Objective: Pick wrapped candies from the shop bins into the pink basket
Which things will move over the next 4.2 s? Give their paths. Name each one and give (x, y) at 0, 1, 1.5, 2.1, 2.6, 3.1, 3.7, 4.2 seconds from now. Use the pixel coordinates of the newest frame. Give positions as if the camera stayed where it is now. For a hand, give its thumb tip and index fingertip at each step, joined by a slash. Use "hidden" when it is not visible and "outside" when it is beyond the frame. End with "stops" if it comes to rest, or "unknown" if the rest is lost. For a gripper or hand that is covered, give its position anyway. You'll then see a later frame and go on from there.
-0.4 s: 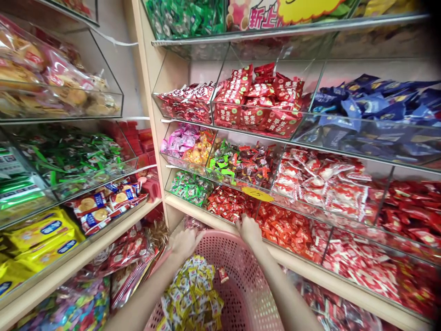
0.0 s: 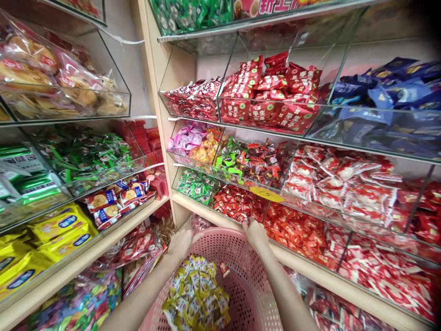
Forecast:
pink plastic basket: (212, 291) (217, 298) (225, 300) (218, 272) (217, 270) (214, 267) (216, 273) (216, 272)
left hand: (203, 233)/(192, 240) (214, 230)/(201, 237) (215, 231)/(202, 237) (212, 232)/(200, 237) (210, 229)/(199, 238) (208, 230)/(196, 238) stops
right hand: (246, 220)/(248, 222) (245, 220)/(242, 222) (224, 258)/(226, 268) (222, 254)/(220, 262) (234, 220)/(231, 221) (235, 212)/(237, 207) (237, 214)/(238, 211) (236, 207)/(235, 204)

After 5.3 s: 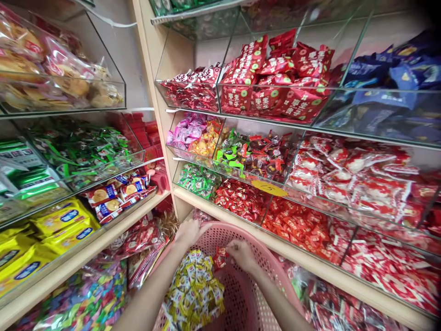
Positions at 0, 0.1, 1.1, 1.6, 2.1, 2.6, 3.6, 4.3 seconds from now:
right hand: (226, 247)/(228, 252) (225, 248)/(226, 253) (244, 204)/(245, 196) (245, 205)/(247, 198) (245, 201)/(243, 200) (228, 253)/(225, 254) (240, 200)/(240, 195) (240, 196)/(242, 194)

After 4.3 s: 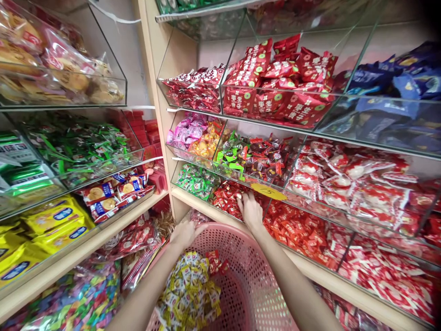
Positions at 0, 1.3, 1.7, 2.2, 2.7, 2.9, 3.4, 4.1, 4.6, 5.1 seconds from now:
red wrapped candy: hidden hidden hidden (220, 229) (222, 255) hidden hidden hidden hidden hidden
red wrapped candy: hidden hidden hidden hidden hidden hidden hidden (245, 203) (230, 245) (222, 262)
right hand: (239, 199)/(241, 197) (229, 206)/(226, 200) (228, 208)/(226, 205) (226, 229)/(225, 234) (224, 249)/(226, 260) (228, 245)/(229, 253) (240, 204)/(242, 206) (242, 199)/(240, 203) (229, 243)/(228, 250) (227, 267)/(228, 274)

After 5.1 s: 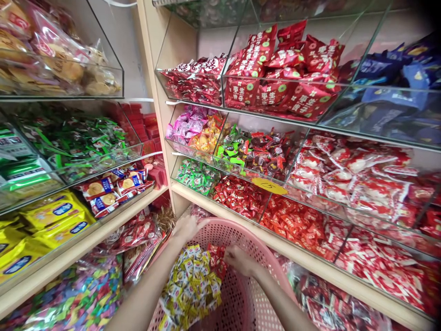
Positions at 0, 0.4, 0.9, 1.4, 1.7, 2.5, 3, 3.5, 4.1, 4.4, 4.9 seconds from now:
red wrapped candy: hidden hidden hidden hidden hidden hidden hidden (237, 201) (226, 232) (220, 247) hidden
right hand: (227, 259)/(228, 266) (225, 233)/(223, 238) (238, 209)/(235, 203) (237, 208)/(236, 205) (238, 205)/(238, 203) (220, 253)/(221, 250) (232, 199)/(232, 198) (236, 198)/(235, 200) unknown

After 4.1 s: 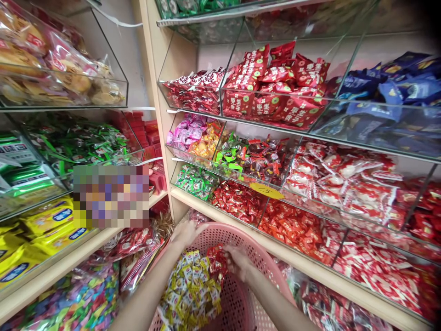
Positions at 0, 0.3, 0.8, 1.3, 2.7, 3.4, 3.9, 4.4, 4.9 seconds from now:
red wrapped candy: (225, 237) (219, 253) hidden hidden hidden hidden hidden hidden hidden
red wrapped candy: hidden hidden hidden (225, 197) (216, 262) hidden hidden hidden hidden
red wrapped candy: hidden hidden hidden hidden hidden hidden (225, 203) (211, 251) hidden

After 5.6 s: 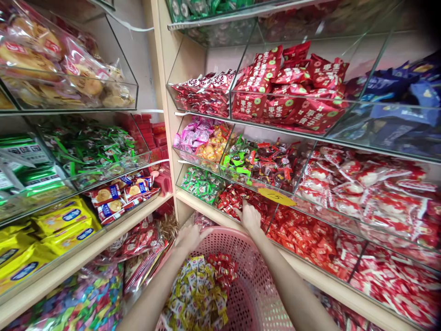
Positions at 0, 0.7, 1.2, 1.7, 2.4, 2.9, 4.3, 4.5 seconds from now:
red wrapped candy: hidden hidden hidden (243, 206) (226, 235) (221, 255) stops
right hand: (236, 207)/(243, 202) (237, 208)/(244, 202) (237, 209)/(243, 202) (240, 206)/(248, 202) (224, 239)/(230, 228) (218, 260)/(223, 248) (236, 210)/(235, 206) (236, 207)/(235, 203)

